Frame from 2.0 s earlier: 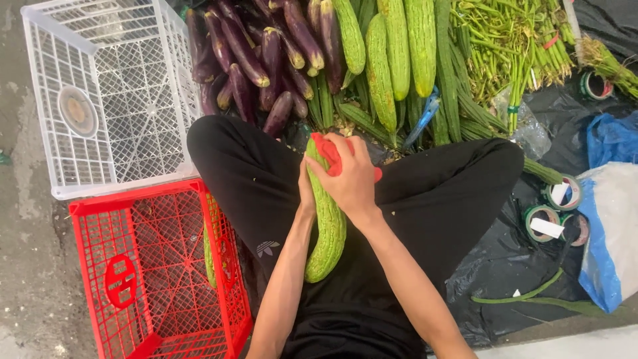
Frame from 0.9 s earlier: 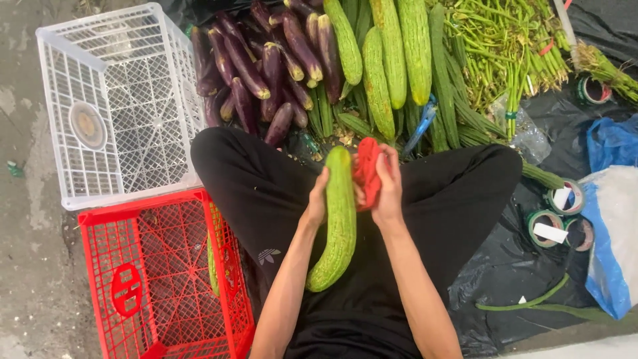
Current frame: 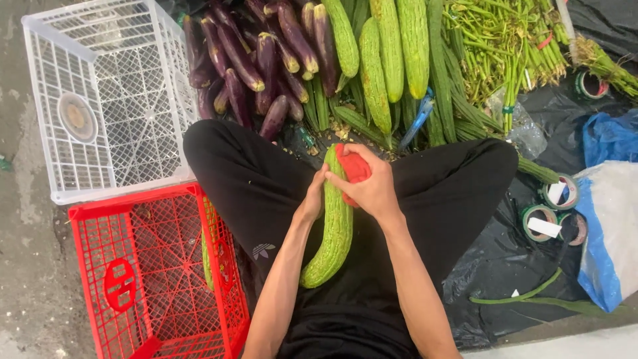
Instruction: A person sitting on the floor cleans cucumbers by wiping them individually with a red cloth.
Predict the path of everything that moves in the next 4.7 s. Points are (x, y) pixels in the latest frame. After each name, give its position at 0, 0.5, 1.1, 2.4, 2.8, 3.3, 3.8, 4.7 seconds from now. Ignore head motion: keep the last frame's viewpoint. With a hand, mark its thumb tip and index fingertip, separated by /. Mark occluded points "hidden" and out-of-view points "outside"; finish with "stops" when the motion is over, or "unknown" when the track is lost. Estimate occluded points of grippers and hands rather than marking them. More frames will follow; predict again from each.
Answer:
pale green bumpy cucumber: (338, 219) (330, 225) (333, 225) (335, 218) (330, 221) (324, 219) (333, 227) (340, 216)
red cloth: (354, 170) (359, 183) (362, 183) (354, 159) (352, 164) (354, 176) (315, 147) (339, 191)
left hand: (321, 166)/(332, 165) (308, 164)/(348, 175) (314, 165)/(356, 169) (309, 163)/(345, 168) (305, 161)/(335, 173) (296, 163)/(332, 145) (311, 156)/(327, 158) (296, 156)/(329, 141)
right hand: (327, 180)/(343, 157) (356, 172)/(352, 157) (372, 154)/(355, 170) (343, 151)/(345, 139) (327, 158)/(326, 152) (360, 160)/(356, 145) (306, 159)/(300, 139) (323, 206)/(322, 174)

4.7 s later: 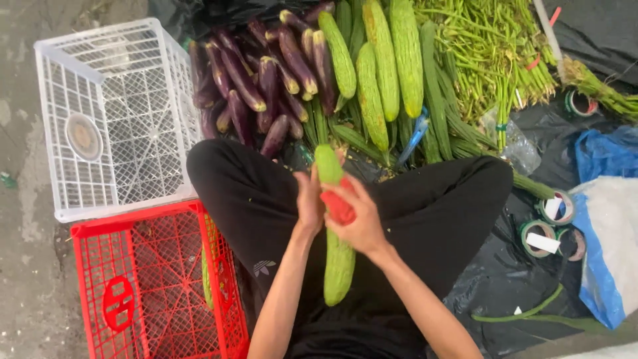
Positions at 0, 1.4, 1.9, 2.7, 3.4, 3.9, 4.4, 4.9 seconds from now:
pale green bumpy cucumber: (339, 227) (332, 201) (335, 199) (342, 202) (349, 196) (334, 192) (369, 205) (342, 198)
red cloth: (338, 202) (292, 178) (320, 255) (348, 183) (317, 169) (338, 175) (330, 170) (322, 173)
left hand: (296, 169)/(328, 154) (316, 167)/(331, 168) (320, 171)/(339, 164) (359, 184)/(335, 157) (355, 179)/(341, 160) (329, 184)/(323, 170) (354, 200)/(367, 186) (357, 182)/(335, 167)
right hand: (322, 217)/(321, 186) (324, 176)/(318, 154) (331, 261)/(320, 236) (364, 161)/(356, 158) (346, 160)/(344, 161) (341, 159)/(340, 161) (350, 171)/(349, 164) (345, 170)/(350, 166)

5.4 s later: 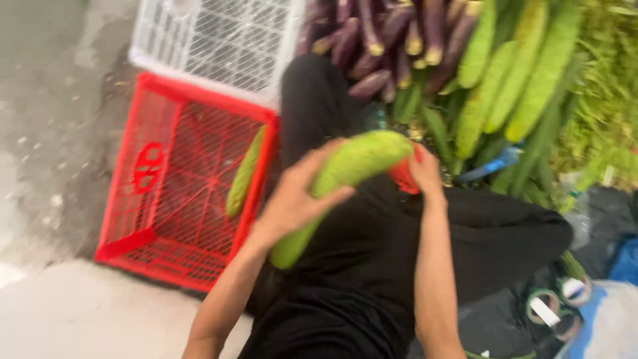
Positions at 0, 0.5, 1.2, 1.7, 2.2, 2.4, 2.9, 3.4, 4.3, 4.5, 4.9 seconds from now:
pale green bumpy cucumber: (329, 184) (224, 160) (239, 182) stops
red cloth: (404, 173) (391, 158) (422, 160) (547, 177) (542, 186) (548, 187) (615, 195) stops
pale green bumpy cucumber: (483, 100) (483, 100) (483, 100) (483, 100) (480, 105) (478, 108) (498, 171) (395, 193) (408, 166) (409, 158) (427, 159)
left hand: (351, 194)/(343, 140) (238, 160)/(219, 133) (378, 105)/(390, 92) (417, 159)/(425, 142) (415, 159)/(422, 148) (415, 158)/(422, 147) (422, 127)/(427, 135) (437, 196)/(428, 171) (427, 188)/(439, 157) (426, 167)/(425, 153) (446, 173)/(447, 156)
right hand: (408, 152)/(405, 144) (411, 146)/(410, 145) (408, 150)/(408, 149) (441, 142)/(438, 136) (452, 144)/(467, 149) (451, 144)/(453, 147) (567, 177)/(546, 143) (433, 146)/(423, 144) (425, 147)/(421, 140) (446, 150)/(448, 143) (470, 171)/(494, 168)

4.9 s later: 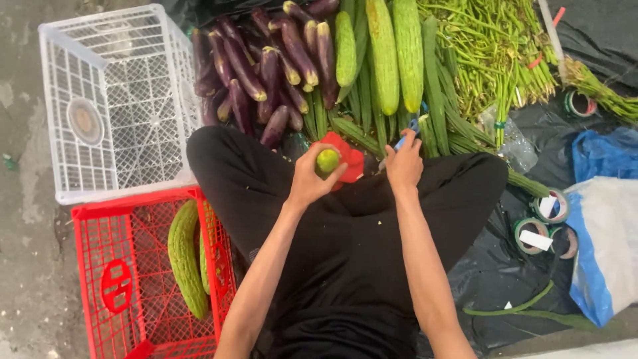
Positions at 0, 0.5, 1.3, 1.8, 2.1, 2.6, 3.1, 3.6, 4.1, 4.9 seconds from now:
blue utility knife: (403, 142) (403, 150) (399, 165) (379, 170) (378, 171) (381, 176) (456, 157) (394, 147) (397, 143) (400, 145)
left hand: (347, 165)/(338, 153) (314, 141)/(329, 137) (340, 164)/(347, 153) (334, 171)/(347, 168) (334, 169)/(344, 166) (334, 171)/(346, 168) (333, 164)/(345, 165) (319, 152)/(335, 169) (325, 155)/(343, 154) (340, 154)/(336, 140)
right hand: (389, 148)/(404, 136) (395, 154)/(447, 135) (413, 163)/(416, 150) (390, 172)/(403, 156) (385, 172)/(405, 161) (383, 176)/(404, 173) (463, 151)/(475, 158) (406, 145)/(409, 142) (412, 146)/(412, 142) (402, 143)/(412, 131)

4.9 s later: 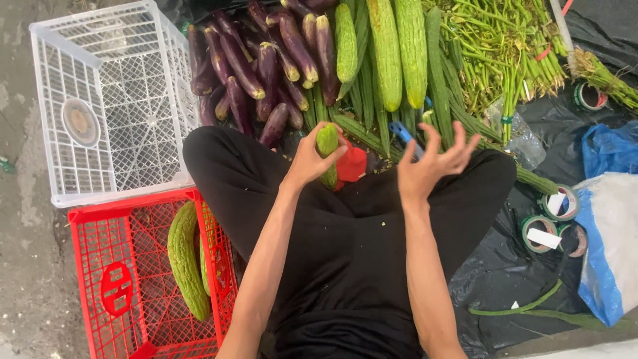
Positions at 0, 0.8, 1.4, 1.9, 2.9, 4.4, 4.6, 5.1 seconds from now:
red cloth: (350, 163) (362, 156) (400, 173) (362, 174) (352, 148) (343, 234) (342, 223) (344, 181)
pale green bumpy cucumber: (327, 153) (333, 163) (331, 155) hidden hidden (334, 179) (336, 176) (342, 175)
left hand: (345, 149)/(342, 133) (352, 173)/(350, 164) (351, 160)/(348, 152) (347, 167)/(352, 152) (346, 176)/(342, 155) (346, 192)/(338, 169) (344, 189)/(335, 169) (349, 191)/(337, 168)
right hand: (410, 137)/(420, 124) (366, 168)/(366, 167) (415, 145)/(416, 144) (301, 182)/(308, 185) (295, 118)/(305, 123) (344, 186)/(353, 174) (333, 192)/(361, 165) (368, 167)/(368, 164)

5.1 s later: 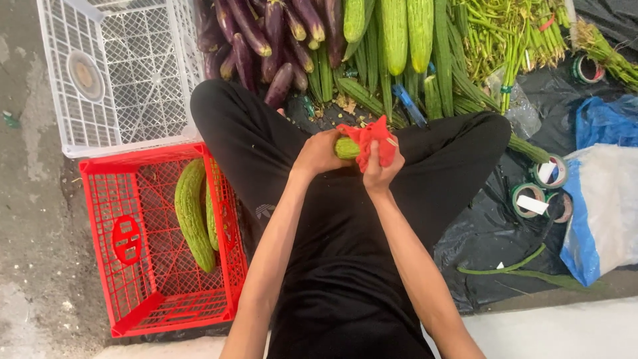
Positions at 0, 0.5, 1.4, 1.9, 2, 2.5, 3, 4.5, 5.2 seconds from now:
red cloth: (371, 142) (378, 136) (372, 117) (344, 126) (334, 126) (348, 128) (355, 76) (335, 127) (352, 118)
pale green bumpy cucumber: (347, 149) (350, 147) (359, 146) (337, 152) (327, 154) (340, 158) (339, 123) hidden (337, 146)
left hand: (354, 165)/(342, 142) (354, 165)/(344, 141) (367, 147)/(366, 134) (348, 150)/(337, 139) (338, 154)/(327, 145) (356, 161)/(340, 127) (347, 140)/(334, 125) (342, 151)/(338, 138) (350, 151)/(341, 128)
right hand: (375, 140)/(374, 137) (414, 131)/(381, 129) (369, 113)/(377, 116) (335, 125)/(346, 119) (321, 128)/(333, 119) (338, 123)/(352, 117) (348, 64)/(354, 74) (322, 136)/(338, 114) (374, 113)/(352, 126)

